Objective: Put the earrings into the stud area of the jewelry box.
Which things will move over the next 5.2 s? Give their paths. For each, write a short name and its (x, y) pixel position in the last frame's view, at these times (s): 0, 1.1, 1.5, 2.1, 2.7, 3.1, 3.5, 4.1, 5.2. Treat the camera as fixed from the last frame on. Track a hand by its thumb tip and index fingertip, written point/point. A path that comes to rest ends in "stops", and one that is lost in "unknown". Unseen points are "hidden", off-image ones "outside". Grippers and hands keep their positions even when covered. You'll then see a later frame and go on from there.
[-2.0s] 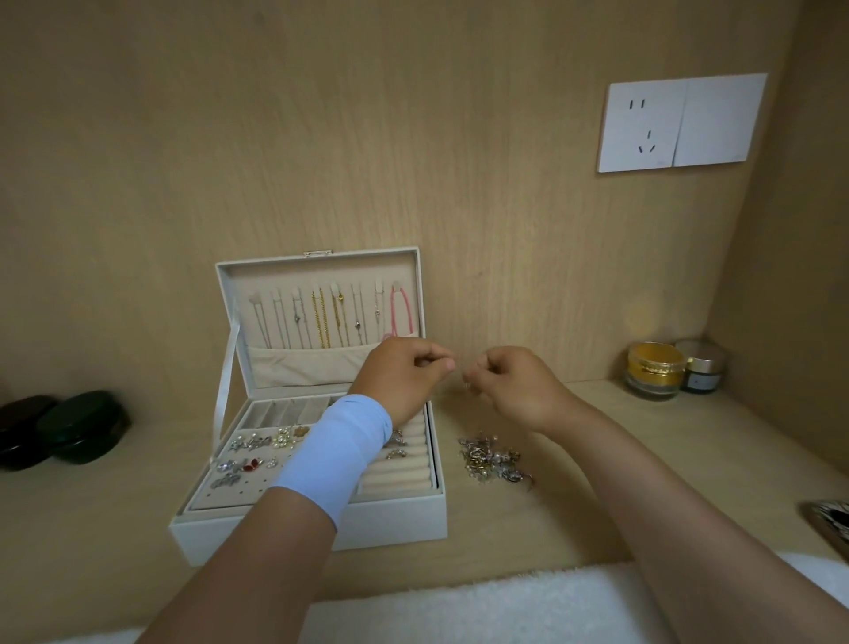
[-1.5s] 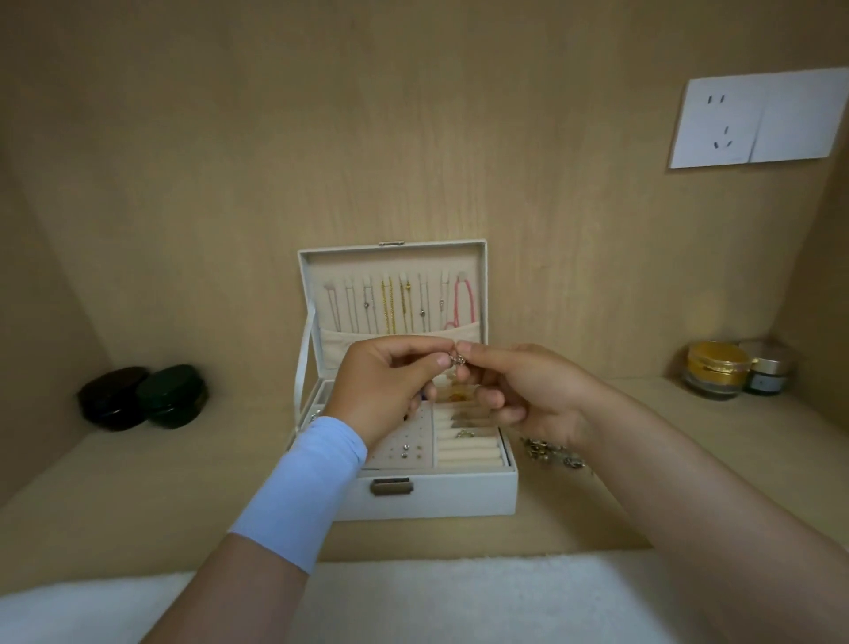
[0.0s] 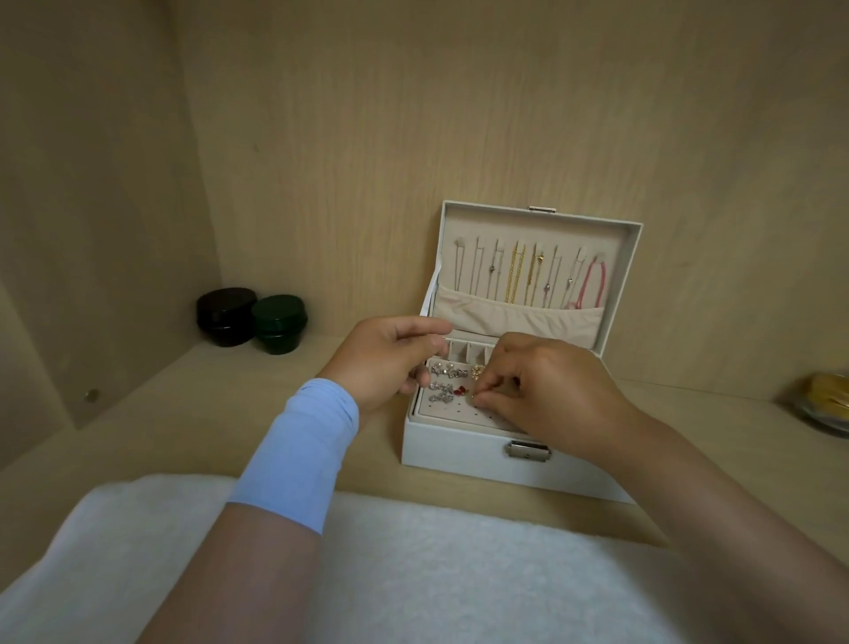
small silver stud earring: (471, 393) (452, 395) (456, 398) (461, 402) stops
small silver stud earring: hidden hidden (466, 348) (483, 344) (470, 397) (475, 405) stops
left hand: (438, 340)/(452, 331) (430, 330)/(446, 325) (459, 348)/(462, 341) (467, 342)/(481, 342) (464, 402)/(470, 399) (464, 397)/(467, 397) (612, 354)/(632, 359) (677, 447)/(681, 440) (683, 380)/(696, 393)
right hand: (469, 401)/(471, 395) (459, 403)/(466, 402) (463, 363)/(458, 336) (478, 352)/(483, 337) (470, 398)/(477, 396) (481, 401)/(479, 407) (685, 361)/(673, 361) (703, 475)/(695, 462) (706, 467)/(729, 472)

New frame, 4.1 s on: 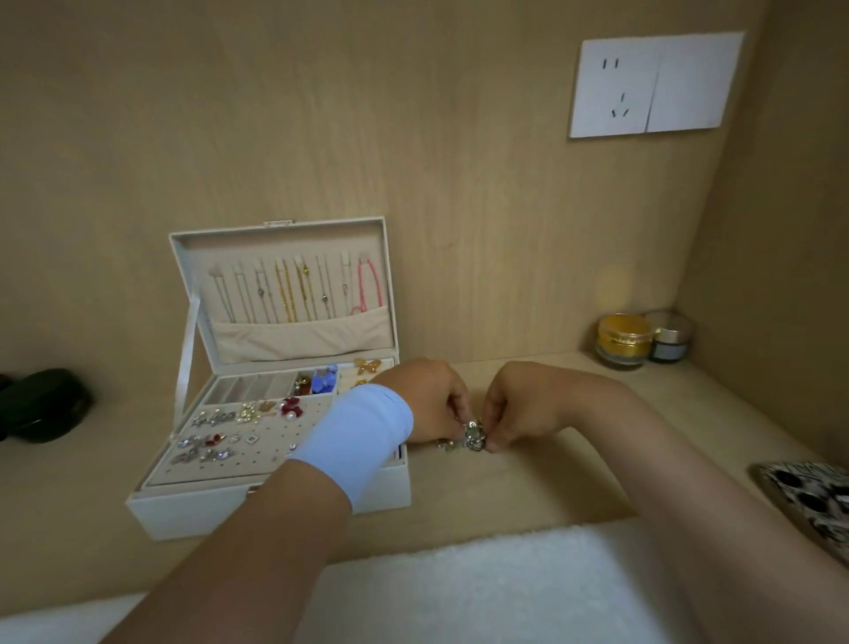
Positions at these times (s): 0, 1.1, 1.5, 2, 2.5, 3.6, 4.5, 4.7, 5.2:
silver drop earring: hidden hidden (314, 352) (272, 370) (279, 381) (288, 387) stops
red cherry stud earring: hidden hidden hidden hidden hidden hidden (476, 415) (472, 370) (463, 395)
left hand: (462, 431)/(469, 421) (438, 369)/(451, 379) (282, 361)/(284, 356) (254, 371)/(267, 369) (268, 387)/(285, 381) (288, 350)/(300, 344) (468, 415)/(473, 404) (484, 389)/(477, 367) (459, 392)/(463, 395)
right hand: (487, 452)/(485, 439) (479, 446)/(505, 443) (318, 356)/(315, 357) (275, 365)/(273, 371) (278, 382)/(294, 383) (321, 317)/(325, 325) (486, 414)/(482, 411) (474, 377)/(478, 368) (479, 446)/(472, 430)

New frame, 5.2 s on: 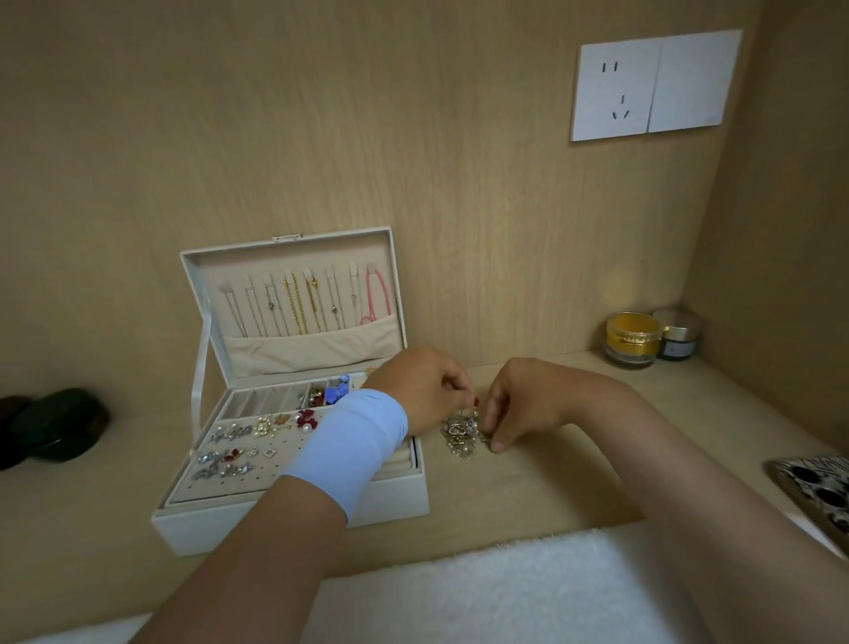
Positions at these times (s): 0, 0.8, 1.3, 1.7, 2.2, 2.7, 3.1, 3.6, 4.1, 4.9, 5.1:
amber-gold stud earring: hidden (477, 412) (348, 373) (262, 372) (322, 411) (267, 427) (274, 433) (276, 429) (276, 433) (286, 440) (286, 440)
red cherry stud earring: (475, 401) hidden hidden hidden (251, 390) hidden hidden hidden hidden (236, 406) (240, 403)
left hand: (471, 398)/(475, 401) (459, 365)/(472, 358) (337, 375)/(355, 366) (258, 376)/(267, 388) (245, 389)/(272, 382) (197, 399)/(211, 390) (187, 396)/(199, 386) (177, 393)/(191, 380) (179, 392)/(192, 380) (231, 396)/(232, 383) (238, 404)/(245, 400)
right hand: (493, 451)/(485, 436) (482, 404)/(478, 412) (350, 377)/(355, 388) (260, 391)/(257, 367) (319, 410)/(317, 409) (278, 432)/(267, 428) (276, 436)/(272, 432) (280, 426)/(288, 427) (275, 430)/(284, 431) (239, 412)/(220, 398) (249, 408)/(239, 404)

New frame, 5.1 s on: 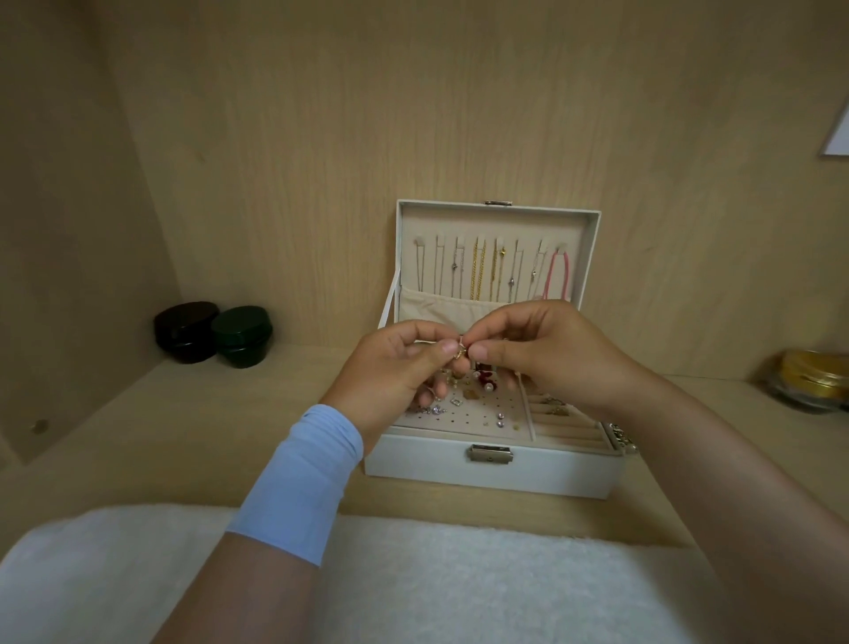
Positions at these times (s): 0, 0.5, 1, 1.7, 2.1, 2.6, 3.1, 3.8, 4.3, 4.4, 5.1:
red cherry stud earring: (463, 347) (482, 323) (504, 371) (511, 380) stops
gold heart earring: hidden hidden hidden hidden hidden hidden hidden (627, 412) (642, 350) (627, 353) (440, 323)
gold heart earring: hidden hidden hidden hidden hidden (630, 430) (648, 362) (632, 345) (605, 340) (585, 338) (410, 305)
left hand: (454, 347)/(459, 345) (471, 327)/(478, 332) (500, 363)/(503, 361) (501, 361)/(509, 364) (625, 352)/(629, 357) (627, 401)/(628, 409) (657, 376)/(652, 367) (620, 350)/(641, 351) (590, 339)/(610, 331) (573, 335)/(591, 327) (403, 301)/(415, 307)
right hand: (472, 353)/(464, 347) (483, 337)/(477, 315) (509, 367)/(510, 371) (520, 360)/(515, 371) (665, 387)/(645, 382) (638, 442)/(628, 430) (650, 354)/(642, 375) (631, 395)/(630, 407) (643, 326)/(632, 344) (623, 325)/(612, 342) (441, 323)/(442, 326)

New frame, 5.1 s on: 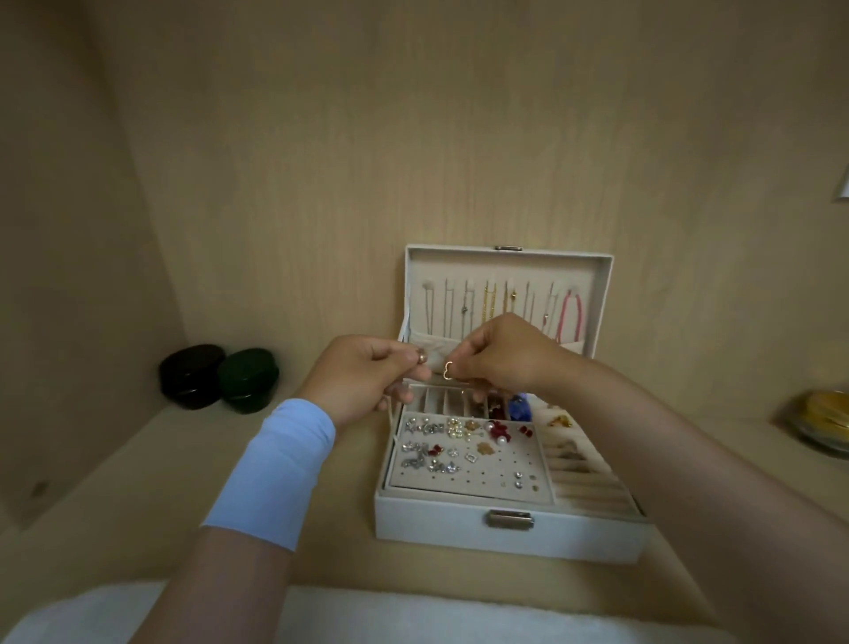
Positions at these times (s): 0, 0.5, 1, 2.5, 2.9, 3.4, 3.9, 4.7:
gold heart earring: (451, 370) (455, 405) stops
gold heart earring: (421, 357) (423, 361) (428, 357) (473, 407) stops
rectangular link earring: hidden hidden hidden (657, 485) (678, 446) (662, 432) (653, 413) (574, 385)
rectangular link earring: hidden hidden hidden hidden hidden hidden (643, 481) (642, 390)
left hand: (413, 352)/(426, 357) (416, 360)/(429, 358) (423, 351)/(430, 355) (652, 469)/(649, 467) (684, 456)/(676, 439) (660, 421)/(670, 415) (644, 396)/(656, 413) (563, 373)/(583, 375)
right hand: (452, 371)/(453, 374) (451, 364)/(467, 382) (435, 367)/(426, 353) (669, 497)/(658, 480) (682, 439)/(678, 444) (670, 494)/(665, 477) (643, 483)/(660, 470) (647, 389)/(635, 397)

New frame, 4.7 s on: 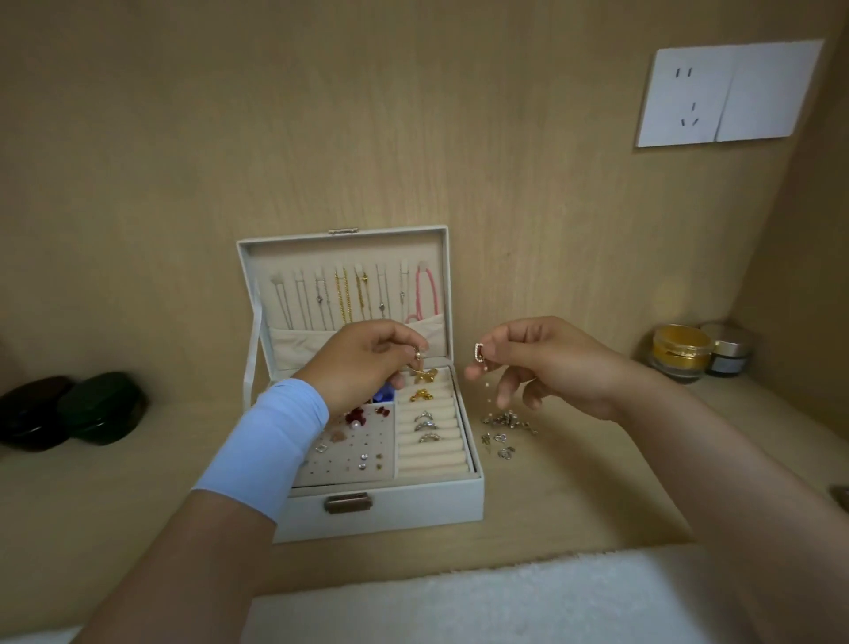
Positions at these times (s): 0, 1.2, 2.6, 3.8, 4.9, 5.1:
rectangular link earring: (479, 353) (317, 395) hidden hidden hidden hidden
small silver dangling earring: hidden hidden hidden (515, 452) (294, 354) (281, 359)
left hand: (408, 349)/(426, 348) (289, 388)/(302, 391) (491, 417)/(486, 411) (499, 357)/(507, 361) (286, 382)/(289, 382) (277, 391)/(283, 390)
right hand: (483, 352)/(474, 361) (312, 392)/(318, 391) (504, 463)/(498, 442) (521, 458)/(509, 447) (293, 359)/(296, 361) (283, 362)/(290, 367)

